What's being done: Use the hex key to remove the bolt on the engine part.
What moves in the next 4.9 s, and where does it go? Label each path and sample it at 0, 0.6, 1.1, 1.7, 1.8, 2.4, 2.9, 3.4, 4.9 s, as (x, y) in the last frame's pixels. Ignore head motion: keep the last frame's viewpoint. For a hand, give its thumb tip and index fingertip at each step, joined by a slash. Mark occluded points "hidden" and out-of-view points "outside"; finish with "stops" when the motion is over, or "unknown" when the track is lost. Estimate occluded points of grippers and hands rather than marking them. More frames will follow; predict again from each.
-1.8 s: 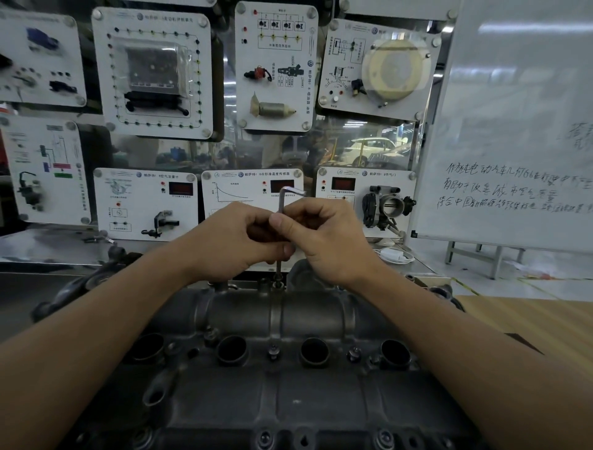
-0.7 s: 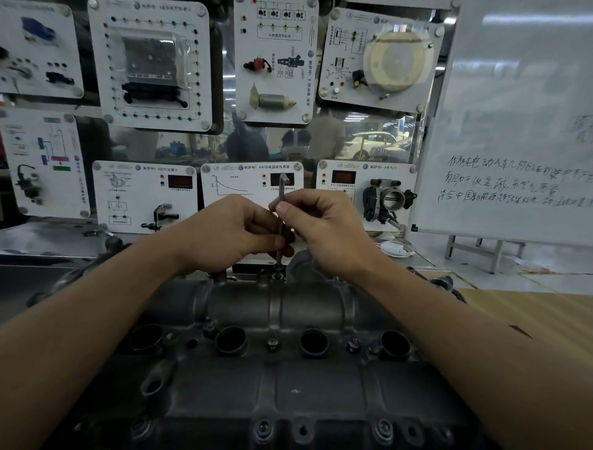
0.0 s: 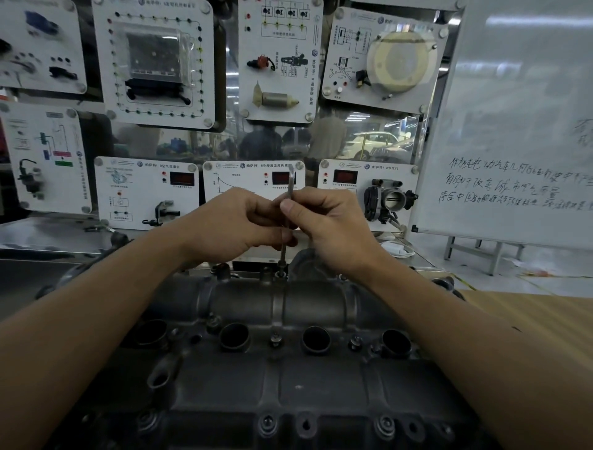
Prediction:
L-shaped metal hex key: (287, 216) (288, 212) (286, 215) (283, 213) (284, 214) (286, 213) (287, 214) (285, 214) (209, 208)
left hand: (290, 235)/(298, 231) (295, 231)/(297, 232) (300, 229)/(297, 230) (290, 232)/(291, 237) (296, 231)/(295, 237) (286, 232)/(293, 234) (296, 233)/(297, 232) (300, 230)/(283, 232) (215, 230)/(218, 228)
right hand: (287, 203)/(277, 204) (284, 202)/(276, 200) (280, 204)/(285, 206) (282, 202)/(277, 197) (280, 205)/(281, 199) (288, 205)/(275, 200) (282, 203)/(283, 205) (278, 207)/(282, 205) (206, 198)/(212, 217)

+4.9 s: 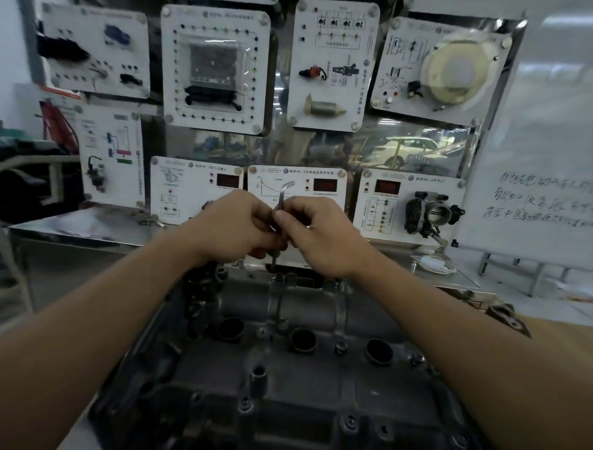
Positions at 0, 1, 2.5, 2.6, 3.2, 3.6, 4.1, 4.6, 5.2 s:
L-shaped metal hex key: (278, 223) (284, 235) (287, 230) stops
left hand: (282, 243)/(284, 241) (293, 255)/(288, 249) (292, 245)/(298, 244) (292, 247)/(296, 244) (296, 249)/(300, 246) (289, 252)/(289, 251) (288, 253)/(297, 253) (287, 253)/(281, 250) (289, 252)/(289, 253)
right hand: (278, 214)/(281, 231) (275, 221)/(283, 226) (286, 219)/(280, 219) (280, 221)/(285, 222) (287, 219)/(278, 224) (277, 224)/(284, 223) (286, 220)/(278, 230) (273, 227)/(281, 228) (275, 222)/(283, 217)

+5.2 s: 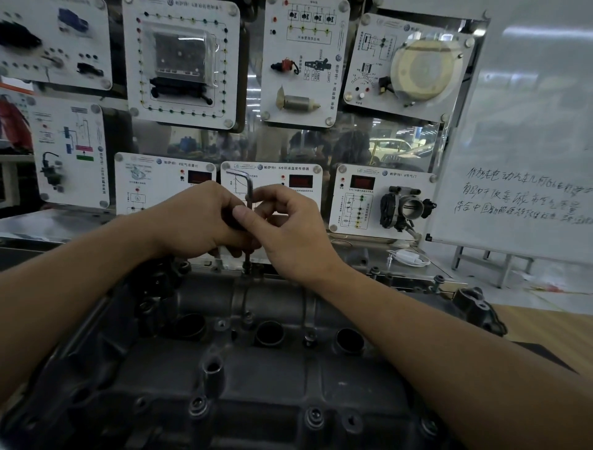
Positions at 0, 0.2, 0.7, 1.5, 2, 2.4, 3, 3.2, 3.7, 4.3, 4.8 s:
left hand: (255, 242)/(255, 243) (263, 241)/(264, 239) (257, 234)/(263, 233) (255, 244)/(266, 242) (265, 240)/(266, 236) (257, 231)/(267, 238) (261, 237)/(266, 232) (257, 239)/(266, 240) (261, 241)/(256, 238) (258, 247)/(253, 240) (257, 231)/(264, 232)
right hand: (239, 209)/(246, 203) (242, 208)/(245, 213) (250, 203)/(245, 207) (248, 208)/(241, 223) (243, 206)/(246, 212) (259, 200)/(252, 218) (247, 206)/(242, 209) (256, 203)/(247, 219) (244, 210)/(248, 217) (245, 204)/(248, 210) (261, 199)/(249, 210)

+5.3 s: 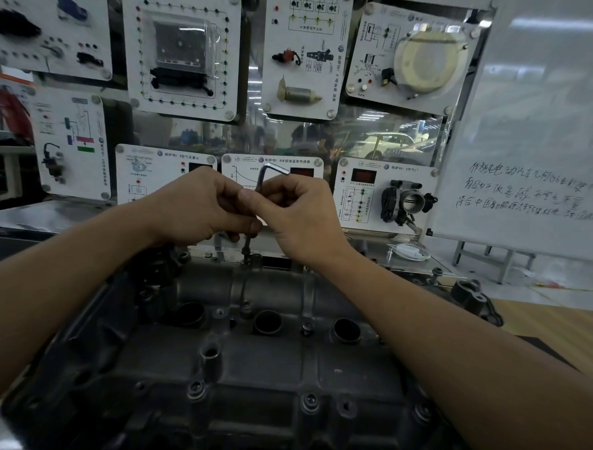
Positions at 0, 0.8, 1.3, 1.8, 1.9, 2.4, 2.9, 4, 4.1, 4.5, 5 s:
L-shaped metal hex key: (255, 202) (247, 201) (255, 199) (252, 199) (255, 196) (277, 200) (193, 308) (184, 332) (185, 329) (187, 313) (187, 313)
left hand: (258, 228)/(262, 222) (260, 226)/(259, 221) (257, 221)/(263, 222) (254, 248)/(254, 247) (252, 251)/(254, 249) (254, 224)/(265, 214) (200, 351)/(238, 330) (198, 378)/(216, 338) (204, 374)/(214, 334) (192, 354)/(232, 315) (218, 347)/(196, 326)
right hand: (246, 194)/(255, 202) (240, 198)/(245, 202) (252, 189)/(247, 197) (254, 188)/(242, 194) (260, 184)/(246, 191) (281, 168)/(263, 198) (189, 271)/(201, 313) (151, 310)/(179, 314) (158, 308)/(184, 312) (185, 283)/(177, 290) (166, 304)/(172, 308)

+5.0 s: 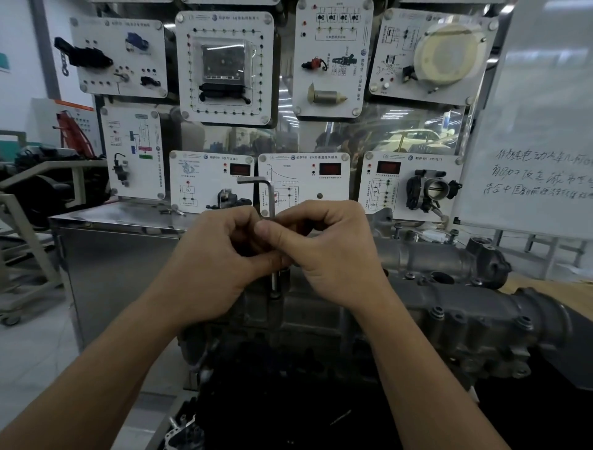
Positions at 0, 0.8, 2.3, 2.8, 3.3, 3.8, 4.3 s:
left hand: (293, 256)/(277, 244) (289, 263)/(283, 249) (288, 257)/(293, 244) (277, 256)/(302, 246) (290, 258)/(297, 240) (289, 258)/(310, 238) (290, 255)/(313, 242)
right hand: (261, 227)/(266, 228) (261, 228)/(271, 231) (266, 219)/(267, 225) (281, 212)/(269, 228) (267, 218)/(271, 226) (271, 216)/(270, 223) (276, 216)/(266, 231)

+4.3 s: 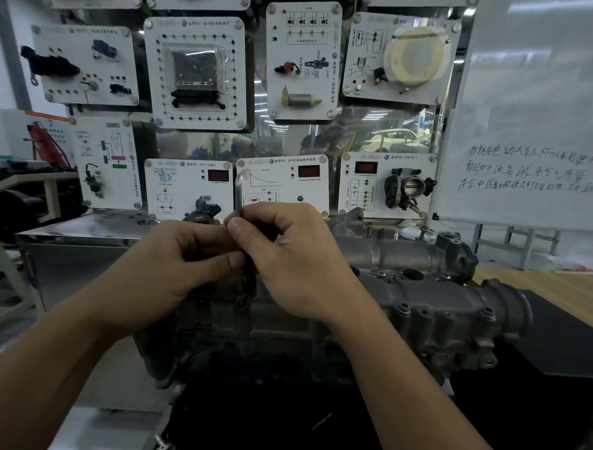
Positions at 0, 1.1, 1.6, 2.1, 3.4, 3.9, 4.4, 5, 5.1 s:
L-shaped metal hex key: (240, 238) (244, 235) (240, 230) (236, 228) (265, 208) (322, 239) (326, 240) stops
hex socket bolt: (242, 302) (240, 299) (240, 294) (238, 291) (248, 278) hidden hidden hidden hidden
left hand: (246, 261)/(272, 246) (258, 262)/(263, 247) (242, 261)/(254, 244) (244, 257)/(265, 236) (259, 294)/(247, 291) (316, 272)/(334, 270) (330, 282)/(337, 278) (345, 263)/(345, 264) (339, 265)/(350, 272)
right hand: (234, 221)/(226, 237) (222, 229)/(233, 242) (233, 218)/(230, 242) (229, 216)/(224, 240) (255, 190)/(258, 226) (306, 229)/(319, 260) (315, 232)/(326, 260) (327, 231)/(316, 242) (331, 228)/(318, 240)

